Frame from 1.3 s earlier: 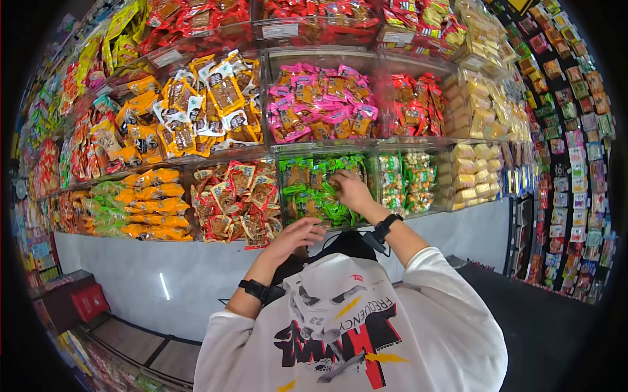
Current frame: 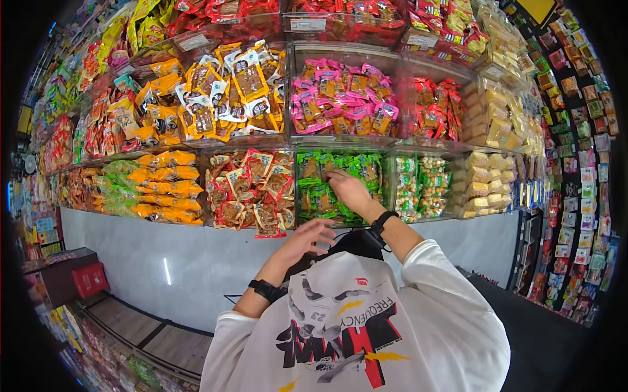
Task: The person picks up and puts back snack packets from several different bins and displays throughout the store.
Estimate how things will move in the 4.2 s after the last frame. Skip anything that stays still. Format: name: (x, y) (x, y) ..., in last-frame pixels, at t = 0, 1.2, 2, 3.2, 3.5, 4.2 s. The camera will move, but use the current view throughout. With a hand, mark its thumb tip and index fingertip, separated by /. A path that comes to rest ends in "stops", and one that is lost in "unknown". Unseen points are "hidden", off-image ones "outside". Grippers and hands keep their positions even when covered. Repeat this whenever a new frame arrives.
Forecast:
green snack packet: (328, 173) (350, 170) (367, 175) hidden hidden hidden
green snack packet: hidden hidden hidden (331, 198) (320, 199) (316, 210)
left hand: (321, 225)/(332, 223) (315, 216)/(326, 215) (323, 217)/(333, 216) (320, 218)/(331, 214) (324, 222)/(336, 215) (330, 235)/(343, 235)
right hand: (334, 186)/(332, 182) (344, 171)/(347, 165) (366, 174)/(368, 168) (334, 201)/(333, 197) (327, 208)/(323, 203) (323, 216)/(320, 207)

